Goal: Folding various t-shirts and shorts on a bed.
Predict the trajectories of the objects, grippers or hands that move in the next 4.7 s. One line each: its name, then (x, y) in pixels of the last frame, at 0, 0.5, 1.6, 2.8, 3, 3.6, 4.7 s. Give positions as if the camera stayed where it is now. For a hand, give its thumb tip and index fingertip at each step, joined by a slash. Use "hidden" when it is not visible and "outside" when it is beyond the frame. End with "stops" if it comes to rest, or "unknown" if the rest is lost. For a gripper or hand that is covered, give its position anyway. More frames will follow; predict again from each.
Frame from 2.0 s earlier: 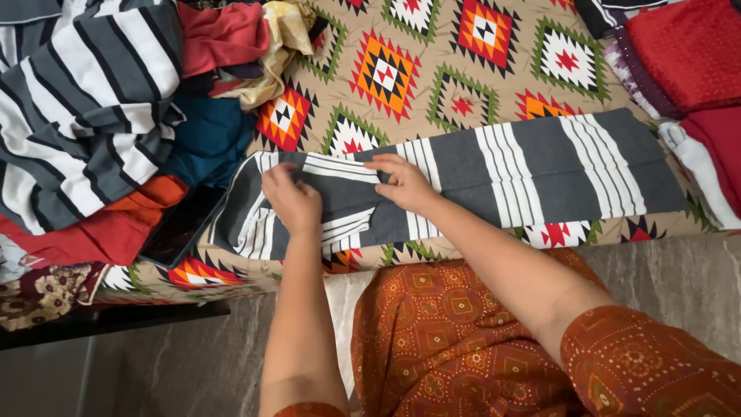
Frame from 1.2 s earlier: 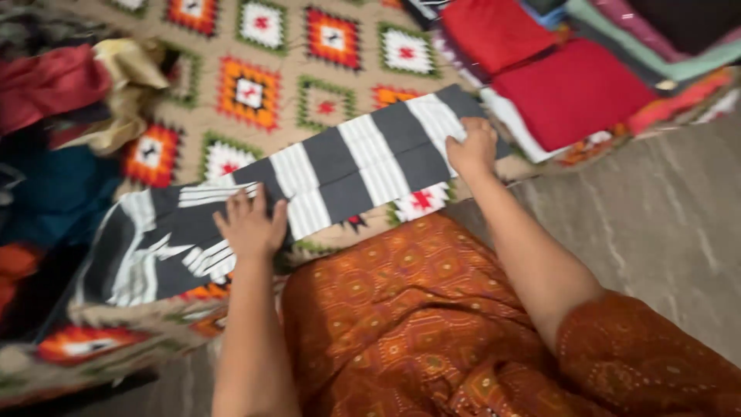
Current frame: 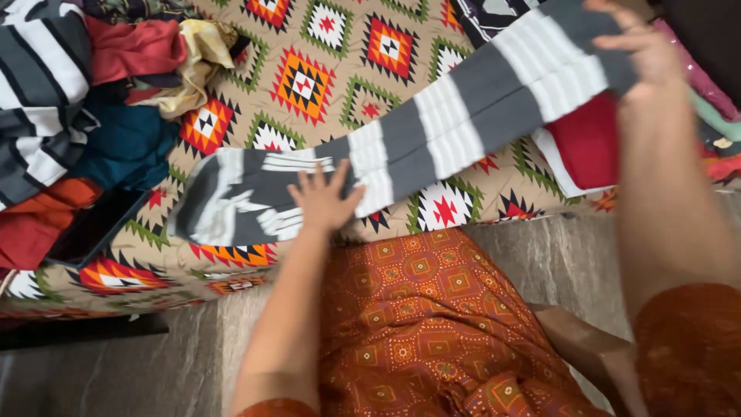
gray and white striped polo shirt: (399, 151) (493, 143) (380, 156) (382, 165) (397, 155) (383, 170) (367, 151)
left hand: (365, 188)/(345, 159) (486, 188)/(475, 155) (311, 156)/(296, 127) (405, 166)/(389, 139) (434, 172)/(412, 145) (338, 140)/(346, 147) (328, 155)/(313, 152)

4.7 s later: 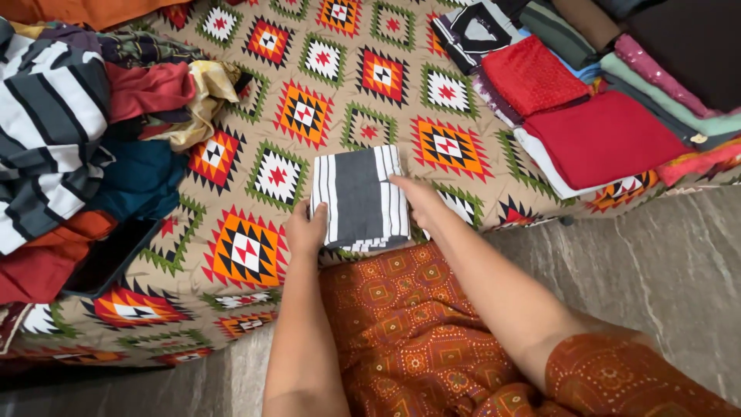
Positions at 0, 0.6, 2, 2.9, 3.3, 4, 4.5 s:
gray and white striped polo shirt: (360, 199) (394, 90) (389, 200) (383, 195) (373, 192) stops
left hand: (323, 205)/(310, 203) (311, 212)/(312, 210) (347, 179)/(343, 184) (339, 194)/(338, 192) (324, 220)/(305, 215) (322, 210)/(312, 213) (369, 236)/(370, 220)
right hand: (393, 177)/(391, 180) (385, 137)/(391, 105) (399, 193)/(406, 188) (381, 226)/(381, 217) (364, 213)/(379, 209) (378, 219)/(387, 214) (378, 231)/(373, 225)

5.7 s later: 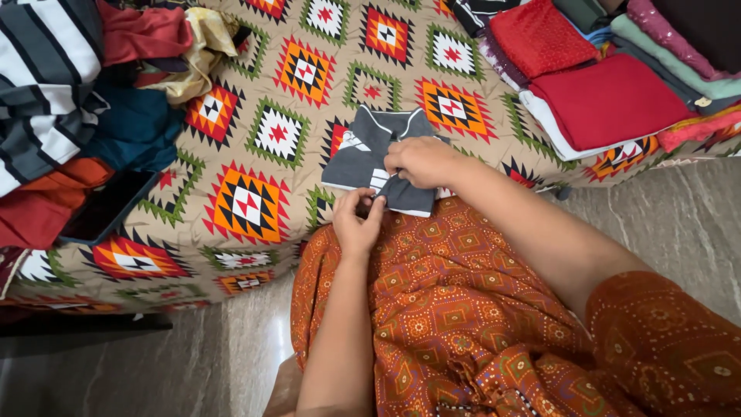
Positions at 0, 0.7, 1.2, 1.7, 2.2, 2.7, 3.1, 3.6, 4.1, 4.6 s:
gray and white striped polo shirt: (381, 160) (398, 163) (399, 167) (413, 172) (416, 175) (418, 174) (409, 166) stops
left hand: (382, 199)/(372, 193) (388, 194)/(382, 186) (363, 166)/(330, 160) (391, 206)/(375, 200) (390, 211)/(381, 205) (390, 175)/(380, 158) (403, 153)/(376, 161) (385, 158)/(378, 162) (357, 180)/(354, 171) (349, 159)/(361, 161)
right hand: (402, 178)/(394, 174) (417, 177)/(414, 166) (448, 163)/(464, 148) (453, 167)/(463, 137) (382, 175)/(381, 149) (414, 151)/(426, 147) (440, 148)/(442, 145) (448, 143)/(441, 141) (452, 145)/(445, 139) (457, 144)/(448, 143)

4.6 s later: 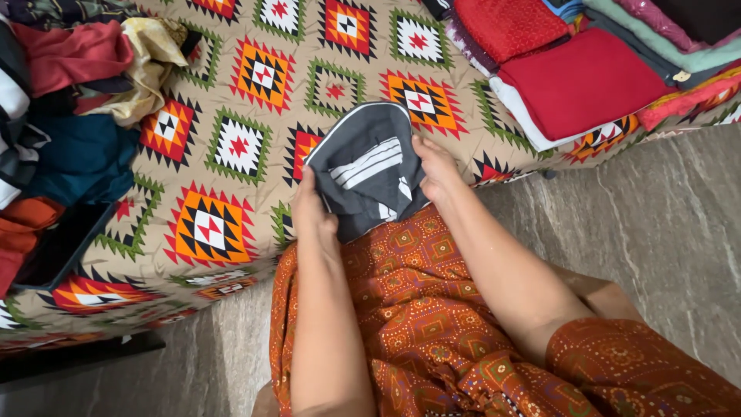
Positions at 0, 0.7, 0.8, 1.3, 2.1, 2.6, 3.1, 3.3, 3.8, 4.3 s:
gray and white striped polo shirt: (367, 171) (368, 177) (367, 177) (367, 184) (375, 189) (377, 180) (378, 177) (378, 175) (378, 177) (370, 173)
left hand: (307, 167)/(320, 168) (315, 169)/(321, 174) (316, 169)/(323, 173) (322, 160)/(308, 153) (337, 169)/(334, 152) (364, 134)/(352, 126) (392, 143)/(392, 150) (397, 136)/(389, 142) (385, 141)/(386, 135) (390, 135)/(381, 126)
right hand: (414, 137)/(405, 137) (411, 140)/(402, 141) (411, 141)/(401, 142) (403, 147)/(394, 149) (432, 136)/(417, 135) (408, 169)/(398, 137) (433, 146)/(426, 126) (419, 149)/(413, 124) (407, 152)/(405, 143) (413, 162)/(416, 159)

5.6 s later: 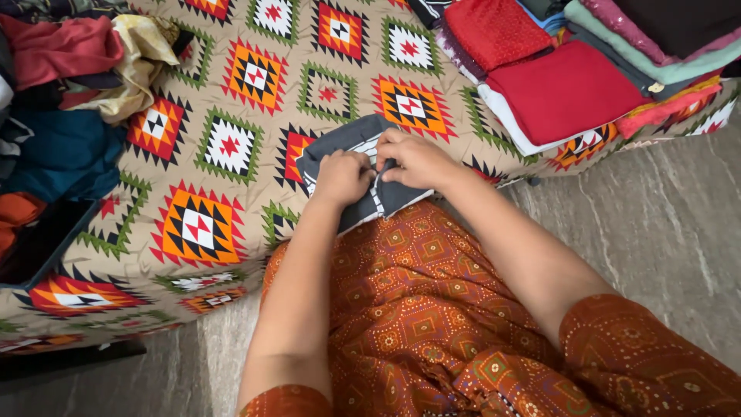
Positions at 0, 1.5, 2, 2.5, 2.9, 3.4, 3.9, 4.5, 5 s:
gray and white striped polo shirt: (365, 171) (347, 173) (346, 171) (343, 170) (344, 171) (342, 168) (349, 167) (342, 169) (341, 168)
left hand: (371, 176)/(366, 172) (353, 189)/(350, 187) (351, 190)/(351, 189) (350, 190)/(352, 188) (352, 188)/(351, 189) (343, 185)/(343, 186) (345, 189)/(353, 183) (357, 188)/(353, 187) (353, 186)/(350, 185)
right hand: (386, 183)/(382, 171) (365, 182)/(365, 182) (363, 184)/(359, 183) (359, 190)/(359, 184) (357, 193)/(360, 187) (358, 193)/(360, 185) (353, 195)/(365, 185) (367, 183)/(365, 183) (370, 186)/(363, 180)

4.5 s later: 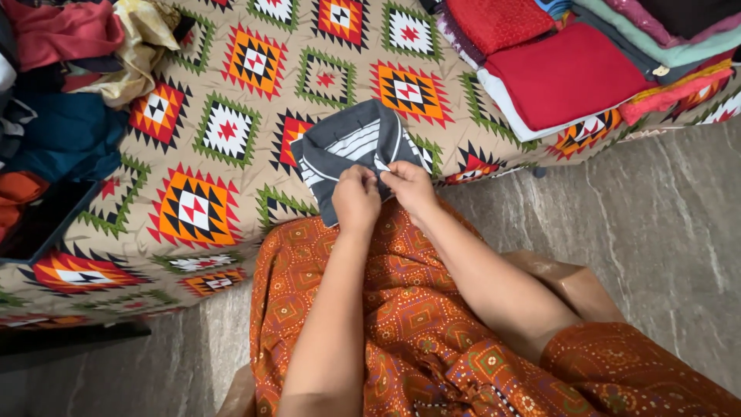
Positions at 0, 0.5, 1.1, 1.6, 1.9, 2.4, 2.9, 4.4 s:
gray and white striped polo shirt: (359, 159) (357, 157) (361, 159) (362, 160) (368, 154) (375, 166) (384, 165) outside
left hand: (372, 178)/(368, 177) (369, 175)/(365, 175) (367, 176)/(366, 180) (371, 179)/(355, 171) (364, 174)/(324, 152) (357, 171)/(308, 174) (340, 149)/(333, 139) (343, 19)/(347, 10)
right hand: (382, 173)/(381, 174) (385, 177)/(378, 170) (381, 180)/(381, 176) (381, 178)/(386, 181) (381, 172)/(386, 145) (387, 152)/(394, 129) (415, 141)/(406, 132) outside

